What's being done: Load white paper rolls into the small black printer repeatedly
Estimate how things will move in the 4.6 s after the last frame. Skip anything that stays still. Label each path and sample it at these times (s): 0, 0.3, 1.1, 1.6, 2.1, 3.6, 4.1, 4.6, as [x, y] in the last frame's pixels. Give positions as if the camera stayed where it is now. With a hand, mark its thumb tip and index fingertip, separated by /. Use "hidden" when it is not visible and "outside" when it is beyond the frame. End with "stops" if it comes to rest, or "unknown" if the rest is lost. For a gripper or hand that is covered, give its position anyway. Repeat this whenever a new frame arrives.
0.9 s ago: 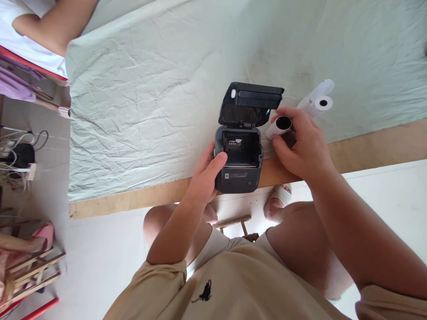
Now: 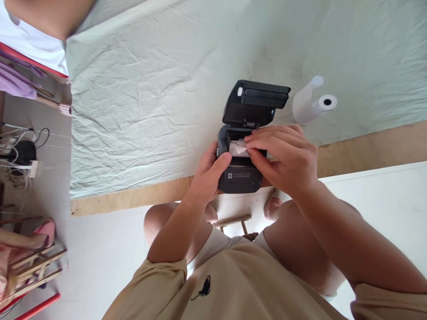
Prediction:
small black printer: [243, 142] [240, 140] [241, 157] [239, 157] [237, 156] [240, 144] stops
thin white paper roll with wide black core: [241, 148] [239, 151] hidden hidden hidden [311, 122] [278, 129] [280, 132]
left hand: [233, 144]/[235, 141] [243, 162]/[228, 134] [241, 171]/[223, 128] [236, 152]/[229, 137] [216, 135]/[229, 144] [226, 139]/[235, 142] stops
right hand: [251, 144]/[242, 155] [243, 168]/[239, 174] [256, 152]/[254, 120] [245, 157]/[245, 127] [251, 155]/[245, 125] [287, 127]/[290, 117] [266, 142]/[276, 119] [303, 118]/[314, 92]

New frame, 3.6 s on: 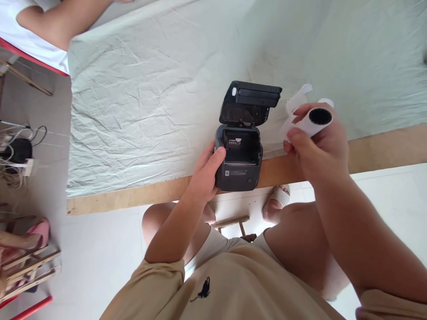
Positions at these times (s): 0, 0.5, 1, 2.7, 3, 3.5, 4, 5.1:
small black printer: [240, 144] [241, 143] [242, 144] [244, 143] [242, 142] [244, 141] [242, 157] [238, 154]
thick white paper roll with narrow core: [314, 101] [314, 101] [315, 109] [303, 143] [243, 148] [245, 158] hidden hidden
thin white paper roll with wide black core: [310, 124] [278, 131] [280, 134] stops
left hand: [226, 138]/[235, 143] [228, 139]/[234, 144] [228, 140]/[235, 143] [237, 150]/[236, 143] [234, 151]/[236, 142] [247, 174]/[228, 129] [243, 171]/[228, 133] [213, 134]/[226, 151]
right hand: [286, 129]/[289, 119] [265, 143]/[275, 121] [301, 120]/[312, 95] [278, 149]/[288, 132] [263, 143]/[251, 152] [276, 147]/[279, 120] [261, 161]/[278, 178] [251, 168]/[275, 165]

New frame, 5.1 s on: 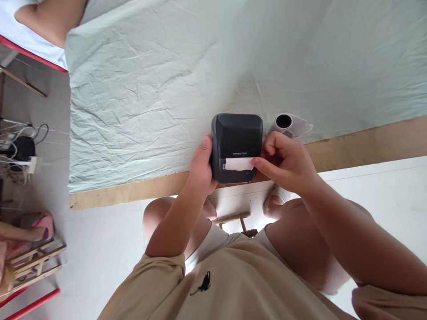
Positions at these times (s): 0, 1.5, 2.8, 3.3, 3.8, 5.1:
small black printer: [238, 148] [244, 136] [246, 133] [244, 134] [242, 151] [244, 147]
thick white paper roll with narrow core: hidden [350, 98] [324, 104] stops
thin white paper roll with wide black core: [280, 125] [280, 125] [248, 138] [244, 150] hidden hidden
left hand: [211, 126]/[226, 145] [227, 134]/[235, 137] [235, 138]/[238, 139] [243, 160]/[228, 124] [241, 160]/[228, 125] [237, 143]/[236, 141]
right hand: [250, 161]/[275, 158] [305, 112]/[314, 100] [255, 140]/[244, 145] [263, 147]/[260, 135] [251, 152]/[253, 118] [245, 150]/[242, 119]

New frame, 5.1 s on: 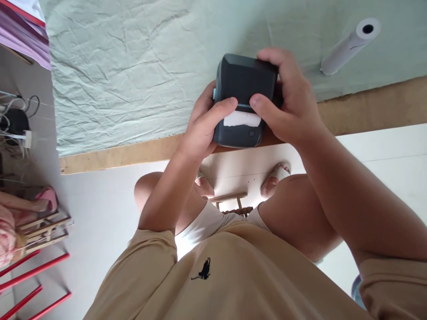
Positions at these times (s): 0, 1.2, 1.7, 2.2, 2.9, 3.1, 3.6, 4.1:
small black printer: [244, 100] [246, 98] [244, 104] [240, 102] [247, 75] [242, 82] stops
thick white paper roll with narrow core: [350, 46] [350, 46] [350, 46] [350, 46] [350, 46] [350, 46] [350, 46] [342, 57]
thin white paper roll with wide black core: hidden hidden hidden hidden [246, 106] [335, 13] [287, 66] [284, 59]
left hand: [237, 87]/[236, 92] [239, 89]/[242, 92] [212, 71]/[238, 92] [217, 66]/[224, 97] [233, 74]/[241, 86] [224, 72]/[234, 87] stops
right hand: [245, 103]/[245, 63] [255, 96]/[251, 62] [249, 103]/[246, 67] [240, 119]/[248, 71] [245, 114]/[239, 96] [301, 45]/[291, 14] [267, 91]/[280, 64] [315, 82]/[334, 38]

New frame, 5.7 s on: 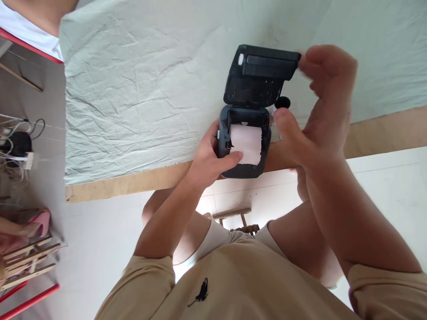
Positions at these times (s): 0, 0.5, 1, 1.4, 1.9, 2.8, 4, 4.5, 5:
small black printer: [248, 120] [245, 140] [244, 137] [241, 134] [246, 123] [246, 116] stops
thick white paper roll with narrow core: [246, 142] hidden hidden hidden [247, 134] hidden [327, 90] stops
thin white paper roll with wide black core: [281, 106] [281, 106] [281, 106] [281, 106] [281, 106] [281, 106] [283, 111] [248, 122] [246, 137]
left hand: [253, 153]/[237, 125] [245, 138]/[236, 122] [235, 126]/[236, 117] [214, 110]/[236, 124] [221, 114]/[239, 125] [227, 117]/[234, 124] [227, 118]/[235, 120] [234, 122]/[237, 117] [249, 149]/[234, 123]
right hand: [285, 110]/[296, 66] [255, 138]/[282, 153] [248, 138]/[282, 149] [251, 146]/[278, 147] [282, 108]/[295, 125] unknown

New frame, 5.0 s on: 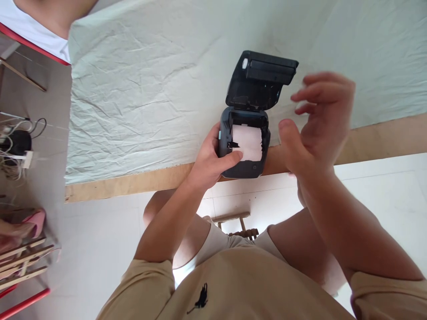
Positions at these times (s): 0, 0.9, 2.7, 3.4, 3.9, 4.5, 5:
small black printer: [248, 121] [244, 141] [246, 122] [247, 125] [248, 124] [249, 122] [244, 122]
thick white paper roll with narrow core: [323, 98] [323, 98] [323, 98] [323, 98] [316, 98] [258, 126] [242, 140]
thin white paper roll with wide black core: [247, 140] hidden hidden [279, 116] stops
left hand: [250, 151]/[235, 127] [230, 124]/[237, 124] [221, 115]/[237, 131] [222, 116]/[237, 132] [225, 116]/[238, 132] [238, 126]/[239, 127] [246, 138]/[230, 113]
right hand: [277, 128]/[279, 108] [251, 143]/[252, 109] unknown

